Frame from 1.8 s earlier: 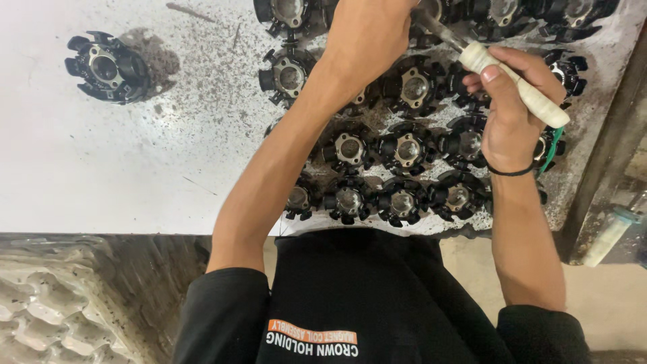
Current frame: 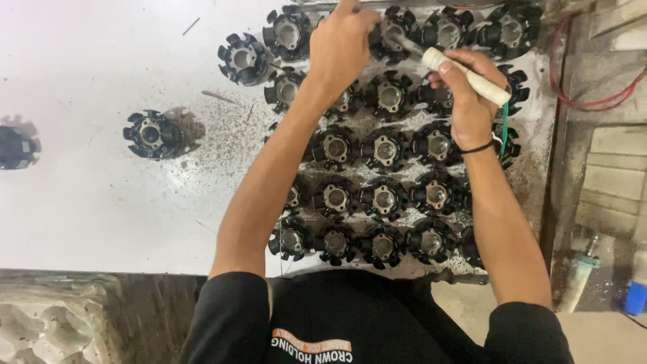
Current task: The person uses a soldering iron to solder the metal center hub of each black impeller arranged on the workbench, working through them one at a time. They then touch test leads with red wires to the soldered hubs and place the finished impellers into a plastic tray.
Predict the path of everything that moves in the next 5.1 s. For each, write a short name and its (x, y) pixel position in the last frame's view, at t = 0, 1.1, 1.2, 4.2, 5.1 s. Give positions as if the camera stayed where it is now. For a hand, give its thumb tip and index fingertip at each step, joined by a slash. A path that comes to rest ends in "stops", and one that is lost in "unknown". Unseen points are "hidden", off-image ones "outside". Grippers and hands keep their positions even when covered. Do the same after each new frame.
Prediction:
white-handled soldering iron: (453, 69) (454, 68) (456, 67) (533, 77) (506, 132)
left hand: (370, 24)/(379, 18) (376, 38)/(375, 37) (375, 37)/(375, 37) unknown
right hand: (448, 66)/(447, 57) (451, 63)/(451, 56) (454, 63)/(453, 54) (526, 79)/(526, 67) (503, 131)/(501, 120)

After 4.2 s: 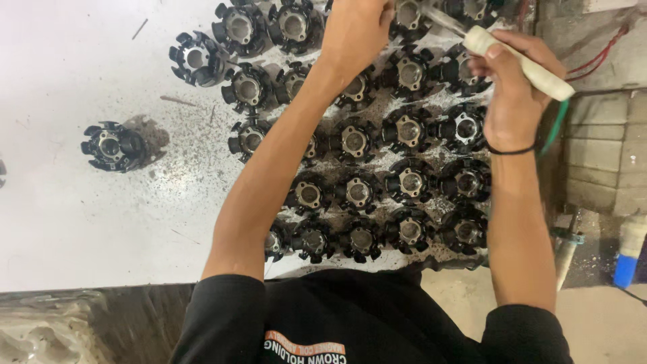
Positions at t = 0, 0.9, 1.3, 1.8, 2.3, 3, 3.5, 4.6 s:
white-handled soldering iron: (499, 51) (477, 111) (474, 114) (474, 117) (513, 134) (468, 179) (465, 183) (609, 302)
right hand: (493, 53)/(492, 40) (474, 110)/(473, 99) (471, 112)/(471, 105) (475, 115)/(480, 106) (509, 140)/(510, 127) (468, 179)/(469, 169) (463, 182)/(467, 169) (617, 307)/(628, 299)

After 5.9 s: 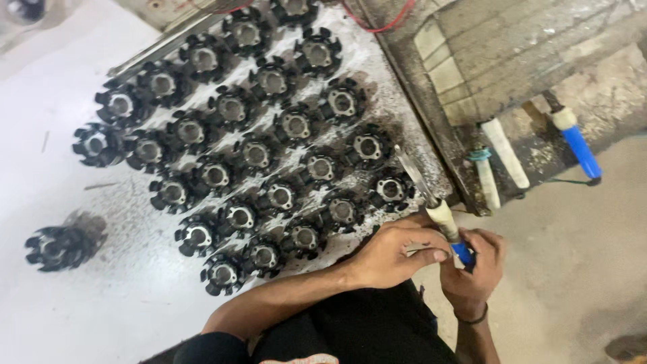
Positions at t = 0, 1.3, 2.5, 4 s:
blue-handled soldering iron: (441, 214) (414, 189) (382, 194) (391, 189)
thin solder wire: (417, 248) (431, 223) hidden hidden
left hand: (436, 252)/(440, 244) (423, 226)/(429, 221) (299, 182)/(301, 175) (308, 190)/(307, 177)
right hand: (449, 240)/(470, 234) (442, 227)/(433, 179) (376, 205)/(374, 188) (392, 204)/(389, 186)

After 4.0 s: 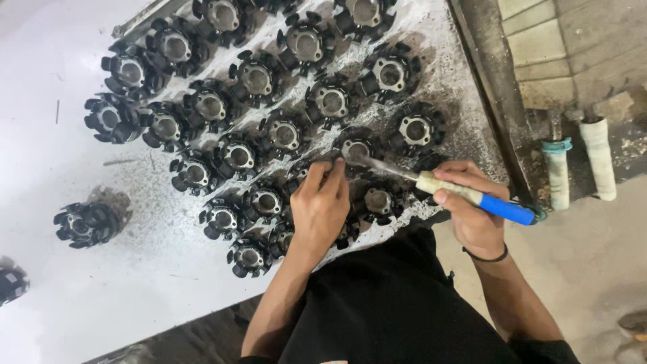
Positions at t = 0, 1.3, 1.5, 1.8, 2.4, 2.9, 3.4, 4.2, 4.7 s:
blue-handled soldering iron: (443, 187) (459, 256) (458, 256) (460, 249) (462, 251) (465, 249) (463, 250) (524, 245) (518, 243)
thin solder wire: hidden (361, 212) (366, 209) (364, 207) hidden hidden hidden (424, 192) (419, 191)
left hand: (341, 176)/(341, 162) (352, 222)/(359, 210) (357, 223)/(362, 209) (354, 229)/(364, 210) (355, 225)/(362, 210) (357, 224)/(362, 211) (357, 222)/(360, 211) (410, 207)/(420, 194) (408, 207)/(418, 191)
right hand: (438, 198)/(436, 177) (454, 260)/(456, 243) (454, 262)/(457, 245) (461, 259)/(459, 242) (459, 257)/(460, 241) (464, 258)/(462, 241) (461, 257)/(461, 241) (518, 250)/(521, 233) (515, 251)/(511, 232)

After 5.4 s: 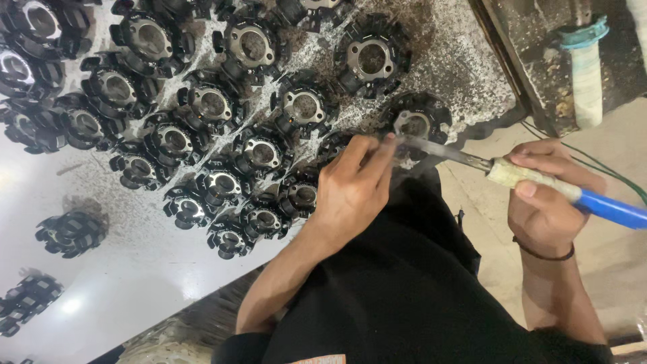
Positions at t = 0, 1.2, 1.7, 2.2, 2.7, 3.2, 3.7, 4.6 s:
blue-handled soldering iron: (526, 179) (535, 178) (588, 145) (501, 115) (500, 120) (510, 111) (520, 100) (450, 19)
left hand: (388, 159)/(394, 136) (384, 155)/(389, 141) (346, 159)/(348, 137) (340, 102)/(345, 77) (347, 108)/(355, 82) (351, 102)/(355, 83) (352, 95)/(352, 79) (294, 18)/(297, 2)
right hand: (525, 187)/(522, 164) (535, 186)/(538, 163) (586, 157)/(593, 136) (499, 126)/(507, 101) (498, 123)/(515, 101) (507, 119)/(521, 104) (523, 106)/(544, 84) (451, 32)/outside

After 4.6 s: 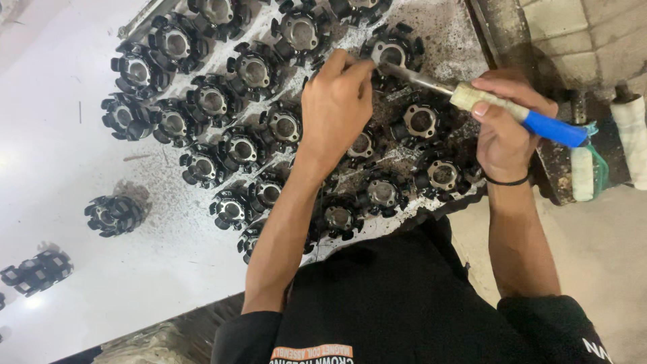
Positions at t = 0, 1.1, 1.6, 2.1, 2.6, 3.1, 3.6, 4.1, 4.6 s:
blue-handled soldering iron: (483, 101) (490, 97) (496, 98) (456, 32) (454, 34) (454, 34) (454, 35) (472, 27) outside
thin solder wire: hidden hidden hidden (292, 156) (297, 137) (298, 140) (306, 141) (312, 136) (281, 167)
left hand: (365, 78)/(370, 68) (367, 81)/(376, 69) (368, 71)/(372, 64) outside (330, 13)/outside (332, 4)/outside (338, 2)/(343, 2) outside outside
right hand: (483, 110)/(481, 85) (499, 101)/(496, 78) (506, 105)/(506, 81) (457, 36)/(459, 10) (457, 37)/(457, 13) (458, 32)/(457, 14) (465, 32)/(463, 10) (480, 27)/(477, 2) outside

